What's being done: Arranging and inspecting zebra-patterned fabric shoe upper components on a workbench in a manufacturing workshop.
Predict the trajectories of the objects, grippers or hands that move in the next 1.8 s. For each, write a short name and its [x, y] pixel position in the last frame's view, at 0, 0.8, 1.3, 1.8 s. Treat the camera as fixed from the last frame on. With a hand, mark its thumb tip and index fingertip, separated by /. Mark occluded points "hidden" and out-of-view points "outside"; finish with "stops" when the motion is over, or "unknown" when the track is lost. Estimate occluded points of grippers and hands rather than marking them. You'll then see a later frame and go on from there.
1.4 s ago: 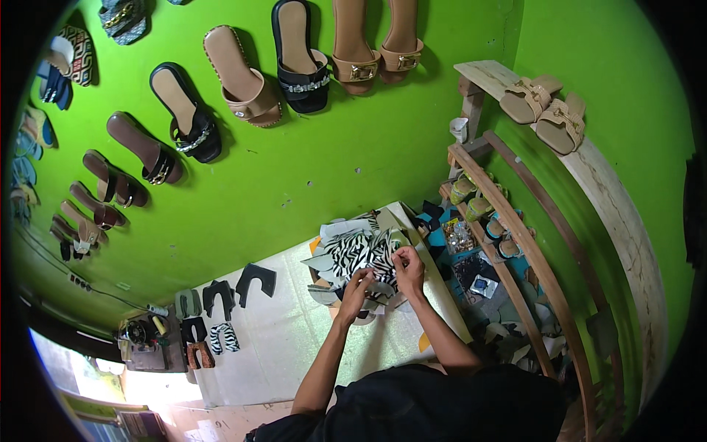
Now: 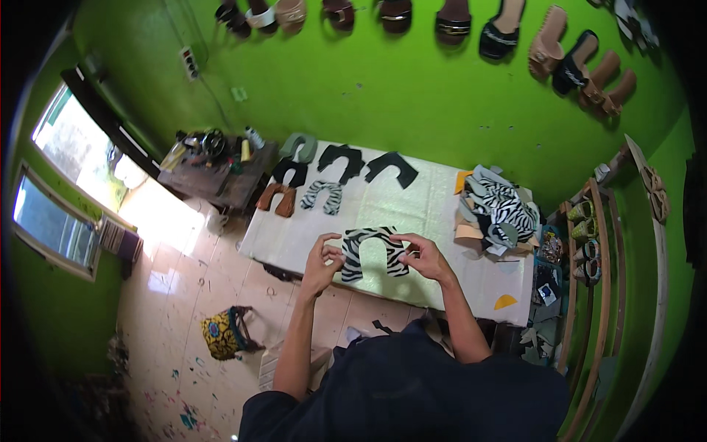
zebra-patterned U-shaped fabric shoe upper: [371, 242] [309, 223] [312, 198] [320, 184]
left hand: [344, 261]/[342, 239] [287, 245]/[288, 231] [288, 217]/[291, 204] [295, 200]/[302, 187]
right hand: [404, 260]/[394, 239] [339, 241]/[326, 221] [334, 215]/[327, 199] [333, 208]/[333, 187]

